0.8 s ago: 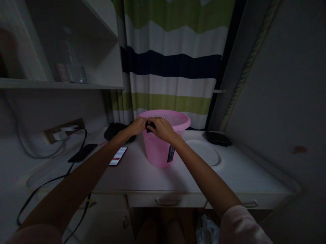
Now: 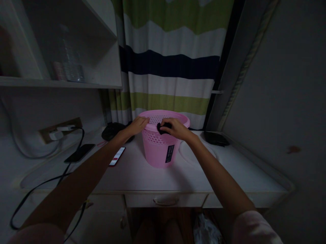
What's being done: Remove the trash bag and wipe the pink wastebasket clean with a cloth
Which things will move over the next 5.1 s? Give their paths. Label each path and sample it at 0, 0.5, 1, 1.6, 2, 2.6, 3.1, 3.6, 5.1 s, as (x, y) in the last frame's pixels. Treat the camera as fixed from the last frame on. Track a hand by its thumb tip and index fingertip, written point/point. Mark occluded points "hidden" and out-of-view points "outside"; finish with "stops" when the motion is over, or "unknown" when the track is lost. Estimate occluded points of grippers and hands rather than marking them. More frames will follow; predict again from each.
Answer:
small black cloth: (163, 127) (158, 127) (171, 127) (154, 127) (169, 129) (156, 127) (172, 129) (144, 126) (152, 128)
left hand: (149, 119)/(147, 126) (150, 119)/(147, 126) (149, 119)/(146, 127) (149, 120)/(147, 126) (149, 119)/(147, 127) (151, 121)/(152, 127) (142, 118)/(144, 124) stops
right hand: (160, 129)/(160, 128) (156, 129)/(156, 128) (168, 128)/(168, 128) (153, 128)/(152, 126) (166, 129)/(166, 129) (154, 128)/(152, 126) (169, 131)/(169, 130) (143, 126)/(142, 121) (151, 129)/(150, 126)

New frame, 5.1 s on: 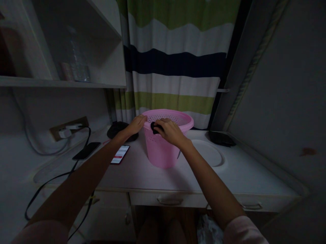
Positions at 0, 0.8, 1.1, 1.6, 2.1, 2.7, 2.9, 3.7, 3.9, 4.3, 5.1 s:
small black cloth: (156, 127) (155, 127) (174, 128) (175, 126) (152, 128) (182, 126) (163, 127) (181, 126) (167, 127) (156, 127) (172, 125)
right hand: (155, 128)/(154, 125) (153, 128)/(153, 126) (172, 128)/(171, 127) (172, 128)/(172, 127) (151, 128)/(149, 125) (179, 127)/(178, 126) (161, 128)/(161, 125) (177, 127)/(178, 126) (164, 128)/(164, 126) (154, 128)/(153, 125) (172, 126)/(171, 123)

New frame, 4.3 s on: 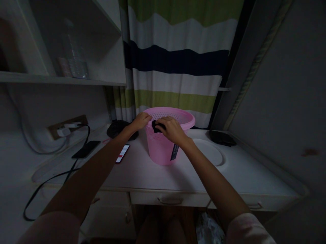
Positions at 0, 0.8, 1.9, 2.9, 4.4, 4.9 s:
pink plastic wastebasket: (166, 136) (162, 137) (158, 137) (159, 137) (159, 137) (161, 137)
small black cloth: (157, 126) (174, 125) (153, 127) (151, 123) (144, 121) (163, 125)
left hand: (151, 117)/(149, 123) (152, 118)/(151, 124) (137, 115)/(139, 121) (138, 116)/(140, 122) stops
right hand: (156, 127)/(155, 124) (174, 125)/(173, 122) (147, 127)/(156, 125) (146, 128)/(148, 121) (141, 126)/(140, 124) (163, 130)/(157, 127)

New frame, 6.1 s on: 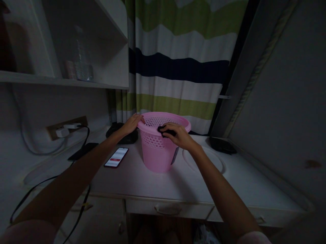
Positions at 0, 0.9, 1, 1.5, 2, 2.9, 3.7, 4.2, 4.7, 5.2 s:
small black cloth: (166, 131) (178, 130) (178, 130) (153, 129) (175, 133) (183, 133) (180, 133) (169, 133) (174, 132) (171, 132)
left hand: (141, 116)/(145, 124) (147, 120)/(144, 127) (147, 120)/(144, 126) (146, 120)/(144, 126) (148, 120)/(147, 126) (148, 120)/(146, 126) (149, 121)/(146, 127) (147, 121)/(145, 126) (147, 120)/(143, 126) (146, 117)/(145, 123)
right hand: (163, 134)/(160, 132) (175, 134)/(172, 130) (175, 133)/(171, 130) (149, 131)/(149, 126) (169, 132)/(167, 133) (179, 134)/(173, 131) (175, 135)/(170, 131) (164, 135)/(161, 130) (169, 135)/(164, 129) (166, 135)/(162, 129)

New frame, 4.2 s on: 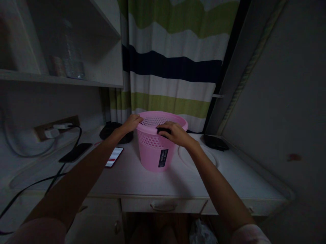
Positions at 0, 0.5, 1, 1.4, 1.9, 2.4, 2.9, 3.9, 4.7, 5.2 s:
small black cloth: (164, 131) (168, 130) (165, 130) (156, 130) (176, 130) (146, 128) (174, 130) (149, 130) (148, 129) (164, 130)
right hand: (158, 133)/(155, 129) (163, 133)/(158, 128) (160, 133)/(156, 127) (152, 132)/(148, 127) (172, 133)/(167, 127) (144, 131)/(143, 124) (169, 132)/(164, 128) (152, 131)/(145, 127) (145, 131)/(143, 128) (160, 134)/(158, 131)

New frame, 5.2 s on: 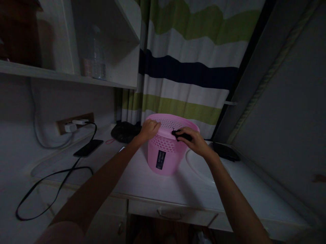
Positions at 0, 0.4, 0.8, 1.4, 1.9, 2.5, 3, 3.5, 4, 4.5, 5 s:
small black cloth: (181, 136) (167, 133) (166, 133) (180, 133) (166, 133) (189, 136) (166, 132) (184, 133) (163, 129) (188, 135) (164, 132)
right hand: (177, 139)/(175, 135) (163, 135)/(161, 131) (163, 136)/(162, 132) (175, 138)/(175, 135) (164, 136)/(161, 132) (185, 138)/(184, 135) (164, 133)/(163, 130) (187, 132)/(183, 132) (162, 130)/(161, 127) (191, 133)/(186, 133) (166, 130)/(167, 130)

